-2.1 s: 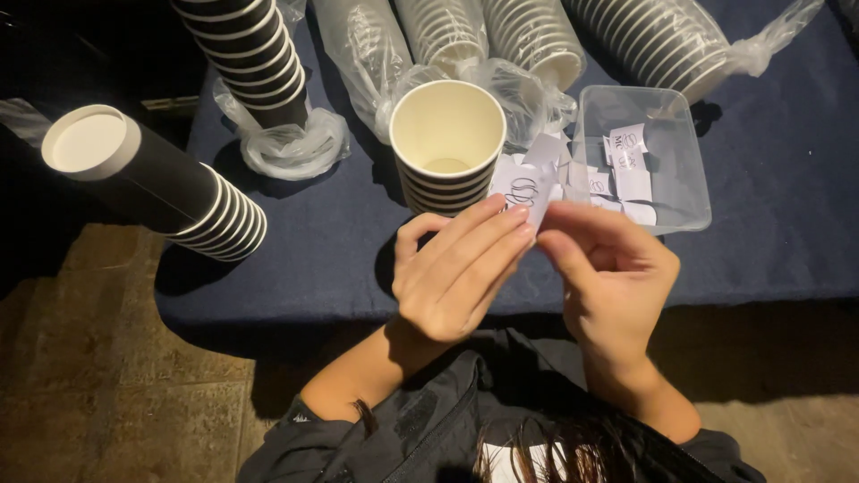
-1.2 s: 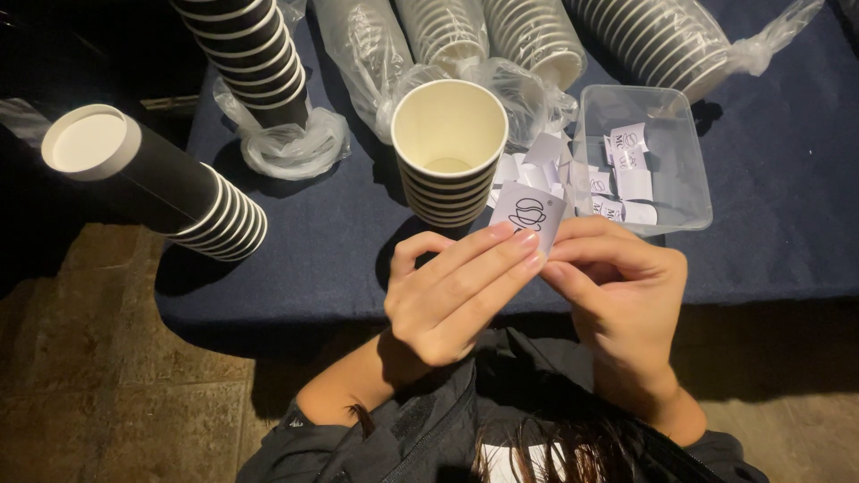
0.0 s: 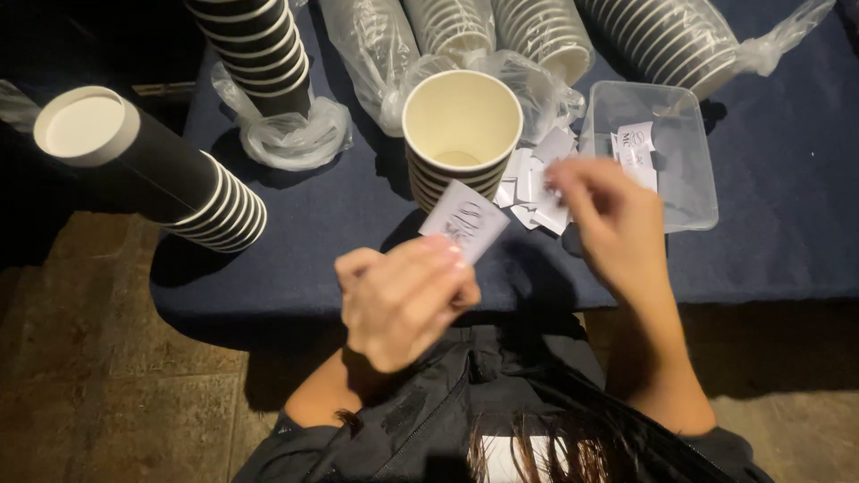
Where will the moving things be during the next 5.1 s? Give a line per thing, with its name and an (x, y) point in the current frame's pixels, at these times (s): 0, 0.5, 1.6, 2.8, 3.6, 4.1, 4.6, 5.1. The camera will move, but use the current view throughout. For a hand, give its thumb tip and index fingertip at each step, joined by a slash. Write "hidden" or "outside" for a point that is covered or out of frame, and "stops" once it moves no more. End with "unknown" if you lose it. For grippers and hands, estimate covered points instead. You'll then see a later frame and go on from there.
stack of black paper cups: (459, 161) (456, 162) (432, 124) (458, 122) (473, 134) (454, 138) (432, 140) (528, 159)
black paper cup: hidden (445, 225) (462, 220) (468, 214) (481, 234) (475, 246) (460, 237) (489, 246)
white logo sticker: (464, 223) (570, 212) (528, 255) (496, 217) (499, 234) (492, 239) (466, 232) (509, 262)
left hand: (464, 259)/(466, 266) (479, 223)/(392, 152) (492, 226)/(467, 160) (437, 189)/(449, 150) (445, 212)/(469, 174) (503, 217)/(496, 181) (479, 228)/(462, 169) (507, 284)/(484, 185)
right hand: (560, 179)/(546, 178) (577, 204)/(564, 212) (535, 238)/(532, 248) (510, 195)/(516, 210) (504, 205)/(552, 167) (481, 260)/(529, 179) (512, 240)/(506, 202) (499, 206)/(510, 141)

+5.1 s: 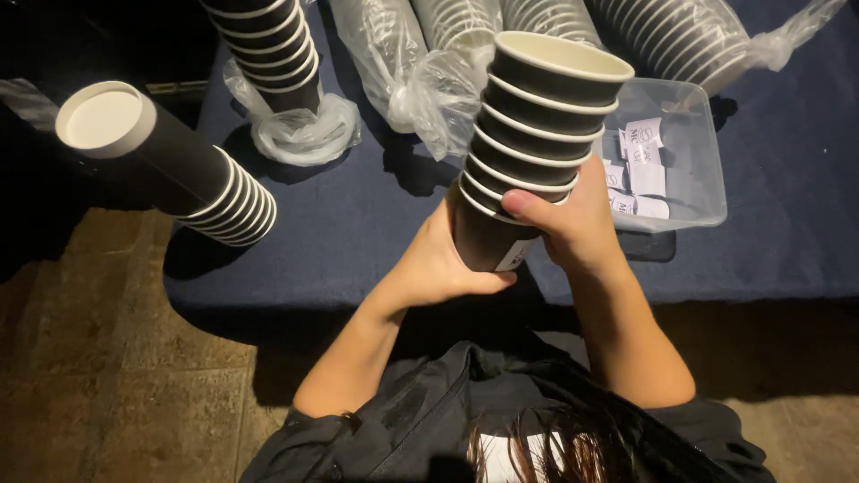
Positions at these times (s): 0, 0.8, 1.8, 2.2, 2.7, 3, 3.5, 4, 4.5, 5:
stack of black paper cups: (533, 150) (460, 171) (449, 148) stops
black paper cup: (494, 239) (439, 45) (451, 106) stops
white logo sticker: hidden hidden (627, 138) (569, 226) (537, 189) (532, 194) (526, 195) (514, 203) (475, 197) (560, 210)
left hand: (511, 276)/(490, 178) (477, 91)/outside (489, 240)/(501, 234) (537, 243)/(556, 249) (528, 229)/(545, 219) (516, 241)/(545, 225) (514, 240)/(537, 229) (521, 231)/(518, 237) (468, 233)/(465, 237) (507, 259)/(392, 243)
right hand: (505, 198)/(515, 134) (438, 227)/(484, 109) (661, 166)/(614, 123) (563, 251)/(576, 216) (551, 226)/(557, 219) (548, 234)/(556, 229) (544, 235)/(549, 228) (541, 225)/(545, 227) (591, 144)/(579, 130) (568, 197)/(556, 198)

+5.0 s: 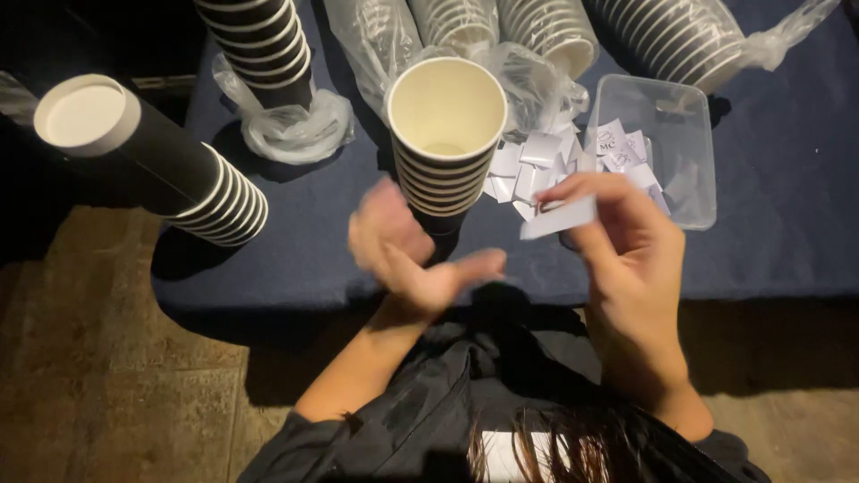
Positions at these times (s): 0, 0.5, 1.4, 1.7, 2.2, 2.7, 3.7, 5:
stack of black paper cups: (444, 154) (414, 117) (461, 122) (471, 126) (469, 126) (475, 133) (525, 142) (491, 156)
black paper cup: (447, 109) (368, 11) hidden hidden hidden (461, 9) (555, 50) (513, 87)
black paper cup: (439, 223) (452, 208) (473, 206) (478, 208) (479, 212) (491, 226) (489, 238) (472, 42)
white logo sticker: (558, 217) (492, 272) (550, 227) (506, 217) (499, 216) (517, 224) (499, 253) hidden
left hand: (503, 264)/(386, 251) (438, 190)/(441, 147) (486, 218)/(425, 115) (452, 188)/(411, 111) (459, 195)/(408, 117) (448, 218)/(405, 130) (521, 266)/(446, 139) (496, 10)/outside
right hand: (567, 204)/(555, 204) (505, 247)/(495, 258) (561, 211)/(550, 223) (522, 201)/(525, 218) (499, 199)/(527, 206) (485, 211)/(561, 148) (507, 217)/(533, 81) (476, 221)/(525, 100)

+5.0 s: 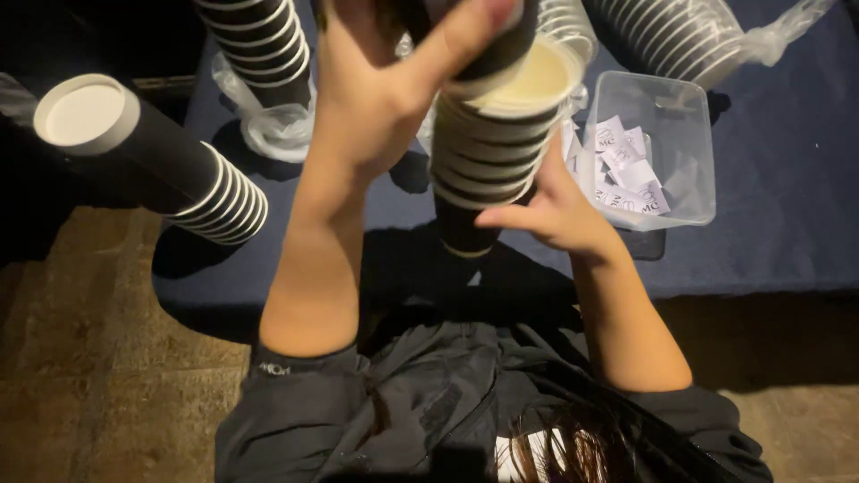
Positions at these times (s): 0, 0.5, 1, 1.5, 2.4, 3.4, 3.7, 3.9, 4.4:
stack of black paper cups: (494, 150) (473, 143) (450, 120) stops
black paper cup: (476, 34) (478, 110) (454, 78) stops
white logo sticker: hidden hidden hidden (626, 144) (549, 221) (494, 194) (490, 193) (491, 194) (484, 205)
left hand: (501, 1)/outside (510, 215)/(430, 75) (481, 173)/(384, 83) (458, 181)/(387, 118) (515, 241)/(537, 228) (485, 244)/(507, 230) (474, 244)/(502, 234) (465, 246)/(505, 232) (478, 256)/(499, 236)
right hand: (479, 216)/(528, 95) (477, 219)/(503, 112) (632, 156)/(635, 148) (634, 139)/(627, 134) (557, 203)/(563, 189) (512, 242)/(513, 234) (510, 243)/(512, 234) (511, 241)/(516, 235) (500, 248)/(504, 246)

